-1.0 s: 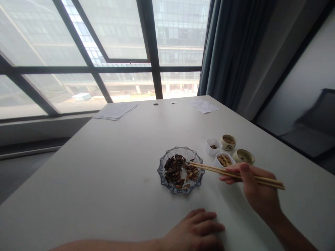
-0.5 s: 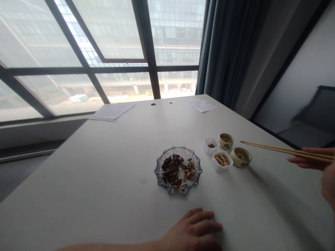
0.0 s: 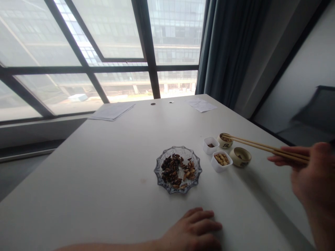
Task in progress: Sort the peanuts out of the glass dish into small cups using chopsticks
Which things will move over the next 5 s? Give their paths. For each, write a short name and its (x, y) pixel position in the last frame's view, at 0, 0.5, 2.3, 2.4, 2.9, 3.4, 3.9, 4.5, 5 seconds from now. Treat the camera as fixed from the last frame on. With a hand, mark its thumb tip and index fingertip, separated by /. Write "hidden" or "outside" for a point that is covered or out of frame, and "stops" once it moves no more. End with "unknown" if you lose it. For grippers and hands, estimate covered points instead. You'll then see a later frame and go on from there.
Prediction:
pair of wooden chopsticks: (272, 149) (226, 175) (287, 154) (290, 156) (255, 169) (224, 180) (225, 180) (220, 180) (240, 174)
right hand: (304, 151)/(281, 153) (223, 166)/(217, 174) (322, 149)/(300, 156) (319, 148)/(297, 156) (255, 158)/(242, 161) (218, 174)/(216, 185) (218, 173)/(215, 185) (215, 174)/(210, 183) (236, 161)/(228, 166)

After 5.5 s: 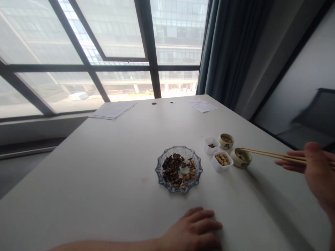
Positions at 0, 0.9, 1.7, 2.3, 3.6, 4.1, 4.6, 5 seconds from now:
pair of wooden chopsticks: (233, 176) (222, 178) (288, 162) (287, 162) (278, 163) (275, 164) (221, 177) (227, 178)

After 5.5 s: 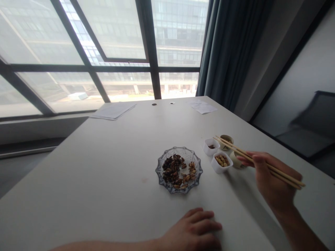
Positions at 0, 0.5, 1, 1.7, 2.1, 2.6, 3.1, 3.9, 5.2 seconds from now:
pair of wooden chopsticks: (258, 162) (239, 171) (219, 179) (248, 166) (258, 158) (249, 164) (224, 181) (229, 179) (221, 174)
right hand: (252, 154)/(246, 153) (236, 165)/(229, 164) (217, 173)/(211, 180) (250, 157)/(239, 159) (260, 149)/(250, 151) (258, 156)/(241, 157) (224, 170)/(215, 179) (229, 167)/(219, 173) (223, 170)/(215, 172)

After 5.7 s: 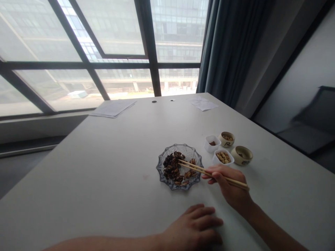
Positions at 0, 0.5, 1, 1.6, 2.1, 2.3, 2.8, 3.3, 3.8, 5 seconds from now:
pair of wooden chopsticks: (214, 174) (217, 175) (235, 171) (225, 173) (288, 156) (290, 156) (235, 170) (221, 170) (251, 160) (216, 172)
right hand: (212, 172)/(205, 173) (217, 168)/(209, 173) (233, 161)/(226, 164) (222, 165)/(216, 170) (300, 143)/(294, 151) (296, 141)/(293, 151) (232, 164)/(224, 167) (219, 164)/(212, 170) (256, 149)/(242, 152) (216, 167)/(209, 171)

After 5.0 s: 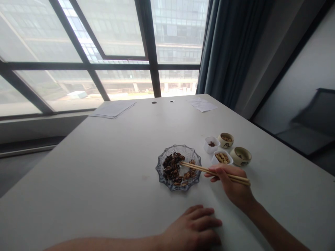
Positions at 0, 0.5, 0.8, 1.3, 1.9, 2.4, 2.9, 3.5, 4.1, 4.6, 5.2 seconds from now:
pair of wooden chopsticks: (215, 173) (250, 157) (253, 155) (226, 171) (218, 172) (218, 172) (221, 171) (222, 172) (254, 158) (224, 168) (215, 172)
right hand: (215, 168)/(208, 171) (255, 148)/(243, 151) (255, 146)/(246, 150) (224, 165)/(217, 168) (216, 167)/(209, 170) (216, 166)/(209, 171) (221, 164)/(215, 167) (220, 166)/(214, 170) (255, 148)/(246, 152) (227, 162)/(218, 165) (214, 167)/(208, 171)

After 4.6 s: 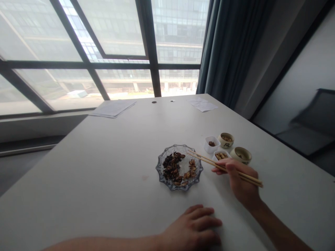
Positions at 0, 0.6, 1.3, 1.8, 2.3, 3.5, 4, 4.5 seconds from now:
pair of wooden chopsticks: (225, 168) (215, 172) (237, 162) (255, 157) (237, 166) (216, 173) (215, 171) (218, 170)
right hand: (227, 161)/(218, 164) (215, 167)/(208, 171) (239, 155)/(230, 156) (260, 146)/(248, 151) (239, 158)/(230, 159) (215, 166)/(209, 172) (213, 167)/(209, 172) (217, 165)/(211, 169)

